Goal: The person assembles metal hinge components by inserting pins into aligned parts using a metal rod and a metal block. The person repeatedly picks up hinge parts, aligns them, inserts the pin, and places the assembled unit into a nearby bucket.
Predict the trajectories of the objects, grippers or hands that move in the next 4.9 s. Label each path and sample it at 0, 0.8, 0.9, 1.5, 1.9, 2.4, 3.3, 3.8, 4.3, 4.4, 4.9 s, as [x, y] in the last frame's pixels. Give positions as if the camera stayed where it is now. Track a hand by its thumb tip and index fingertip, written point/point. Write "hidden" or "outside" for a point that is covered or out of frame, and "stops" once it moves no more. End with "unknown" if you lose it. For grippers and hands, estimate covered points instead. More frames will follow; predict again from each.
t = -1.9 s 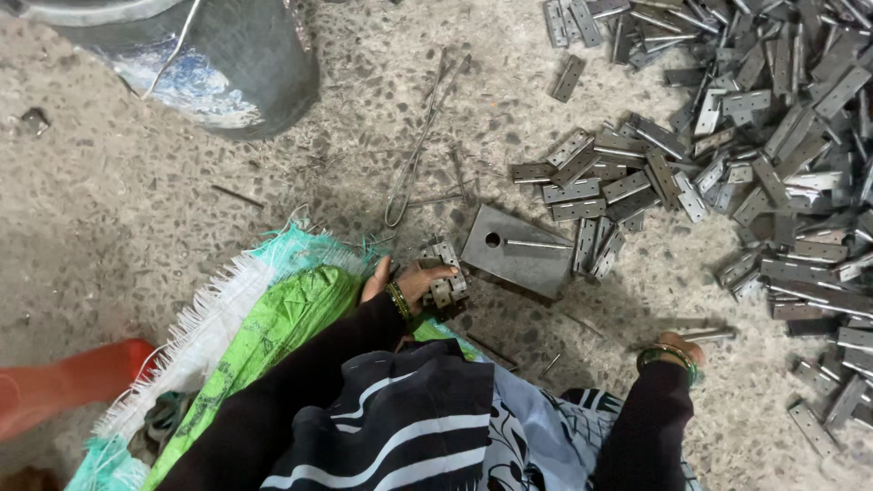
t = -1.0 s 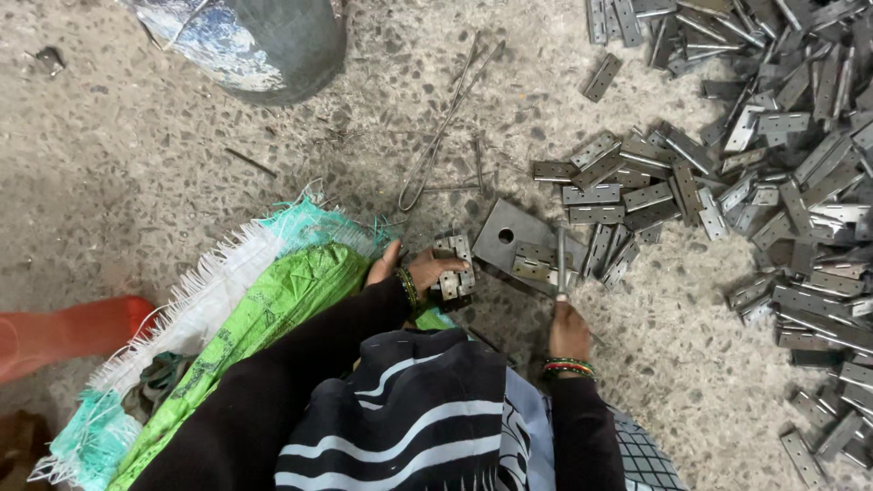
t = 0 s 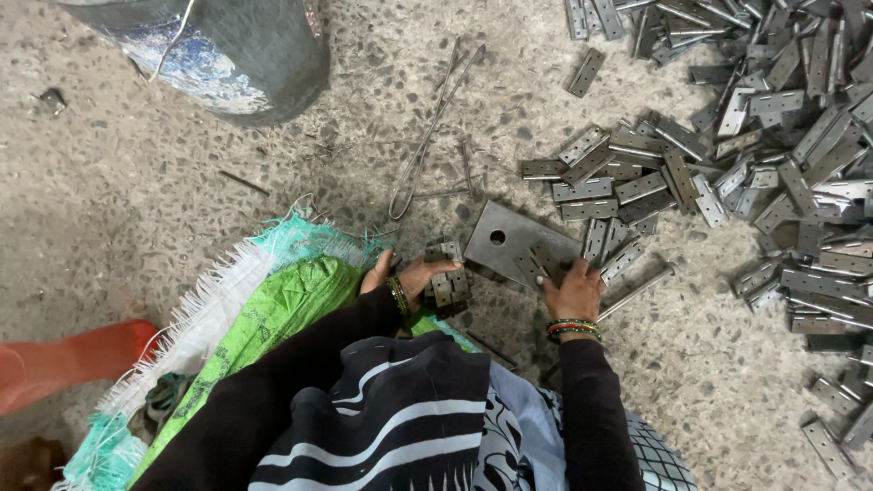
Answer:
stack of metal hinges: [446, 276] [449, 269] [453, 272] [450, 264] [453, 264] [455, 274] [443, 267] [448, 269] [442, 266] [441, 266] [438, 260]
steel hinge: [548, 266] [553, 254] [534, 255] hidden hidden hidden hidden hidden hidden hidden hidden
steel hinge: [622, 259] [622, 259] [622, 259] [629, 253] [539, 246] [511, 249] [496, 263] [579, 229] [584, 237] [539, 245] [463, 263]
left hand: [396, 244]/[435, 253] [450, 256]/[427, 258] [403, 236]/[445, 251] [460, 263]/[465, 268] [455, 261]/[458, 257] [465, 275]/[466, 261] [444, 266]/[452, 269] [446, 262]/[441, 260] [450, 261]/[451, 261] [449, 259]/[446, 255] [457, 261]/[458, 248]
right hand: [542, 279]/[580, 263] [561, 262]/[574, 270] [528, 263]/[540, 270] [614, 273]/[638, 274] [563, 258]/[570, 246] [483, 263]/[490, 248] [516, 274]/[494, 244] [567, 239]/[569, 237] [578, 250]/[560, 247] [553, 245]/[536, 256] [471, 274]/[484, 273]

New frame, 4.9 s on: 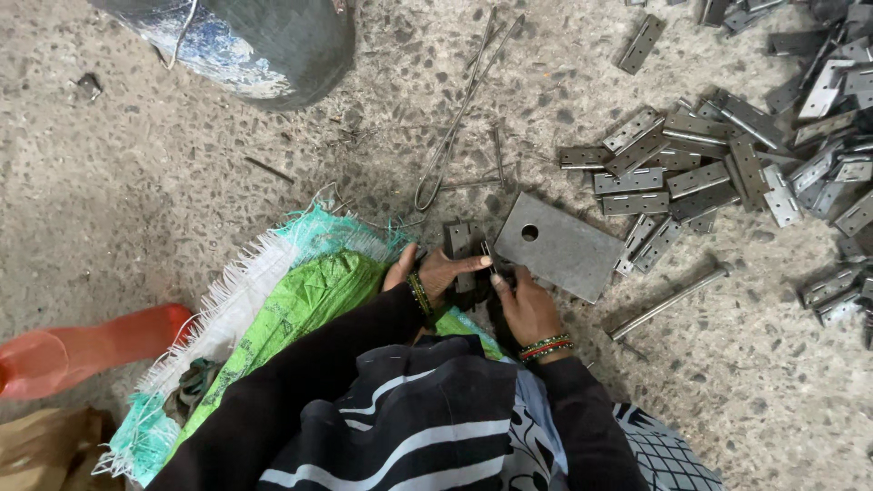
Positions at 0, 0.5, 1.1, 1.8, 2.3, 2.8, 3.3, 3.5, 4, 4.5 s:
steel hinge: [656, 244] [656, 244] [665, 242] [652, 244] [555, 249] [489, 268] [493, 272] [503, 254] hidden hidden
steel hinge: [634, 243] [634, 243] [634, 243] [634, 243] [634, 243] [634, 243] [634, 243] [634, 243] [634, 243] [650, 230]
left hand: [484, 262]/[487, 246] [465, 259]/[464, 250] [479, 263]/[480, 252] [482, 267]/[482, 258] [484, 259]/[461, 249] [479, 260]/[480, 249] [472, 262]/[470, 262] [471, 254]/[466, 257] [467, 267]/[468, 259] [476, 261]/[474, 252]
right hand: [499, 276]/[515, 274] [516, 266]/[519, 257] [644, 244]/[692, 241] [647, 238]/[655, 219] [554, 250]/[559, 258] [483, 293]/[514, 272] [499, 280]/[502, 274] [510, 266]/[519, 249] [597, 235]/[623, 230] [637, 240]/[668, 250]

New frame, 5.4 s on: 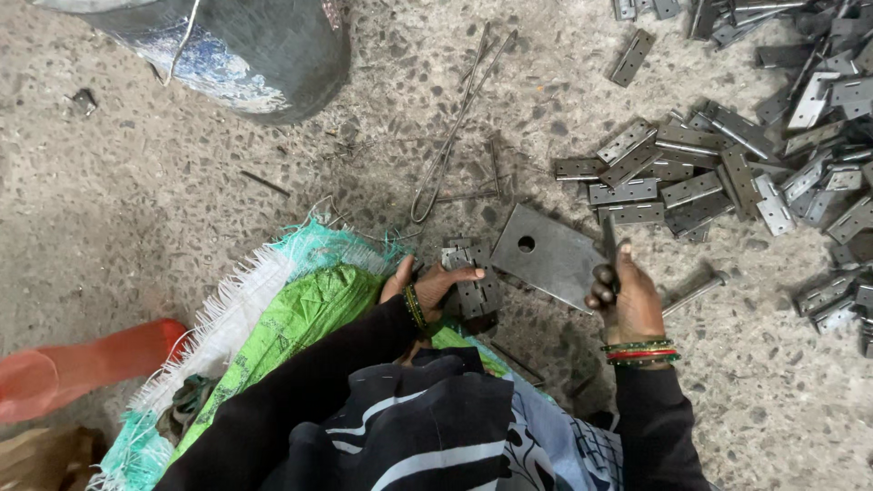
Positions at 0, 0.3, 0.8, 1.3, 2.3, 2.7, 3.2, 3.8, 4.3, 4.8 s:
metal rod hammer: [686, 296] [686, 296] [686, 296] [686, 296] [686, 296] [686, 296] [686, 296] [645, 309] [544, 272] [564, 279]
stack of metal hinges: [471, 281] [467, 279] [466, 279] [461, 278] [464, 273] [528, 242] [562, 254] [570, 254] stops
steel hinge: [608, 245] [601, 262] [612, 235] [487, 283] hidden hidden hidden hidden hidden hidden
left hand: [479, 276]/[474, 269] [475, 276]/[460, 264] [476, 285]/[471, 268] [471, 267]/[478, 261] [470, 278]/[472, 267] [540, 255]/[538, 223] [568, 278]/[573, 238] [571, 281]/[580, 233] stops
right hand: [626, 253]/[601, 260] [607, 257]/[588, 263] [593, 265]/[578, 265] [488, 300]/[506, 294] [476, 311]/[488, 274] [549, 274]/[559, 242] [603, 292]/[632, 277] [692, 292]/[661, 292] [590, 309]/[581, 327] [589, 309]/[587, 319]

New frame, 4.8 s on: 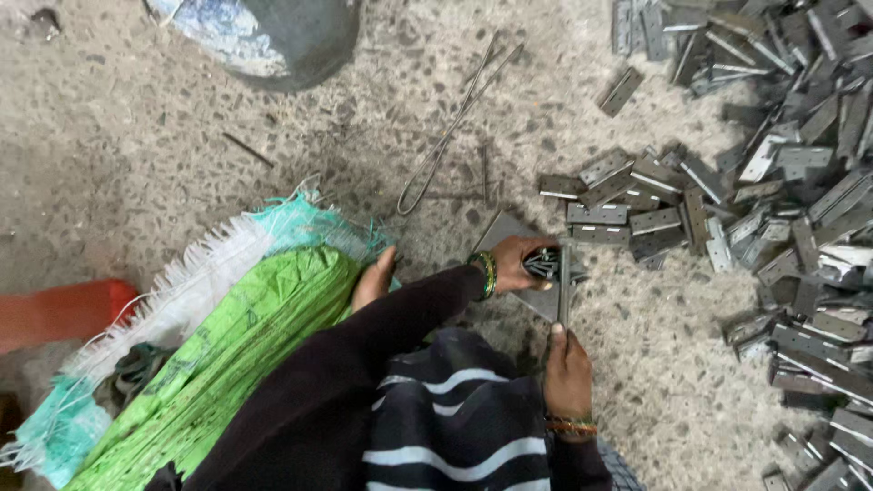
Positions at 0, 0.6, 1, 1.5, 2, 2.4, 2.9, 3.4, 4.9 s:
metal rod hammer: [563, 289] [565, 276] [614, 289] [609, 288] [634, 313] [633, 334] stops
stack of metal hinges: [551, 265] [555, 269] [553, 266] [552, 267] [482, 242] outside outside outside outside
left hand: [550, 285]/[563, 243] [547, 284]/[558, 251] [548, 287]/[565, 252] [545, 288]/[560, 255] [490, 236]/[480, 231] outside outside outside [431, 204]/[436, 179]
right hand: [563, 318]/[557, 326] [565, 307]/[555, 326] [592, 326]/[600, 324] [613, 341]/[597, 339] [615, 324]/[612, 338] [599, 336]/[601, 346] [608, 352]/[612, 357] [664, 234]/[721, 218] [618, 295]/[628, 278]

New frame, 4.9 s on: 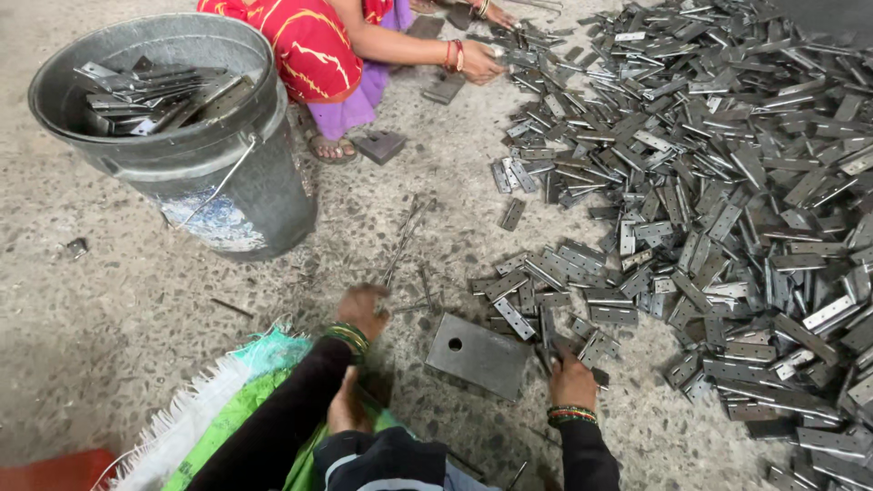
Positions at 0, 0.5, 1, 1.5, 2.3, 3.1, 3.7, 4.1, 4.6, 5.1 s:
stack of metal hinges: [551, 334] [487, 364] [478, 336] [460, 335] [443, 359] [416, 365] [406, 387] [411, 390] [406, 375] [416, 376]
steel hinge: [595, 345] [595, 345] [595, 345] [589, 338] [497, 348] hidden hidden hidden hidden hidden
steel hinge: hidden [552, 318] [552, 318] [552, 318] [552, 318] [552, 318] [551, 314] [501, 330] [426, 358] [434, 341]
left hand: [386, 309]/[387, 291] [486, 379]/[478, 361] [475, 328]/[477, 334] [459, 324]/[474, 331] [451, 337]/[454, 345] [430, 348]/[429, 359] [418, 365]/[418, 375] [392, 352]/[414, 361] [423, 358]/[423, 365] [404, 357]/[410, 365]
right hand: [555, 361]/[558, 345] [493, 352]/[497, 335] [488, 349]/[483, 348] [573, 349]/[613, 347] [508, 346]/[500, 361] [450, 359]/[448, 354] [555, 326]/[555, 332] [505, 342]/[505, 348] [438, 379]/[452, 379] [444, 364]/[447, 356]

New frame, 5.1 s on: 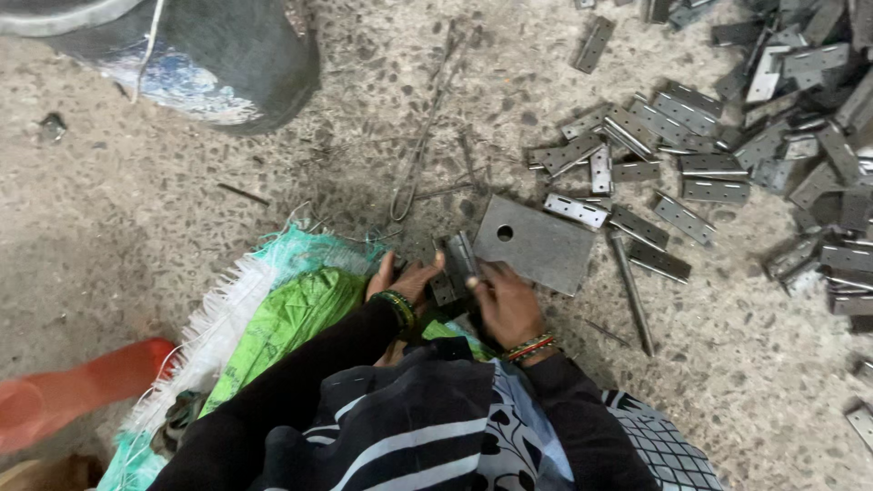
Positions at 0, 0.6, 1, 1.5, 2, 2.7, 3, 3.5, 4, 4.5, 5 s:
stack of metal hinges: [445, 284] [427, 282] [437, 280] [432, 282] [430, 282] [422, 273] [431, 275] [429, 276] [431, 279] stops
steel hinge: [683, 220] [662, 217] [656, 190] [574, 230] [456, 286] hidden hidden hidden hidden hidden hidden
dark steel hinge: [659, 262] [659, 262] [659, 262] [659, 262] [659, 262] [643, 268] [637, 270] [640, 257] [551, 249] [469, 264] hidden
left hand: [428, 267]/[437, 268] [428, 274]/[436, 270] [396, 258]/[432, 265] [391, 260]/[428, 266] [432, 262]/[442, 267] [409, 270]/[431, 270] [391, 260]/[422, 259] [423, 262]/[423, 265] [385, 262]/[429, 269] [423, 258]/[402, 261] [444, 272]/[435, 272]
right hand: [475, 285]/[479, 270] [659, 235]/[683, 225] [645, 218]/[640, 207] [572, 257]/[570, 251] [476, 290]/[482, 282] [623, 245]/[645, 220] [643, 283]/[664, 272] [643, 262]/[654, 254] [550, 269]/[563, 239] [488, 270]/[500, 248] [624, 247]/[646, 234]

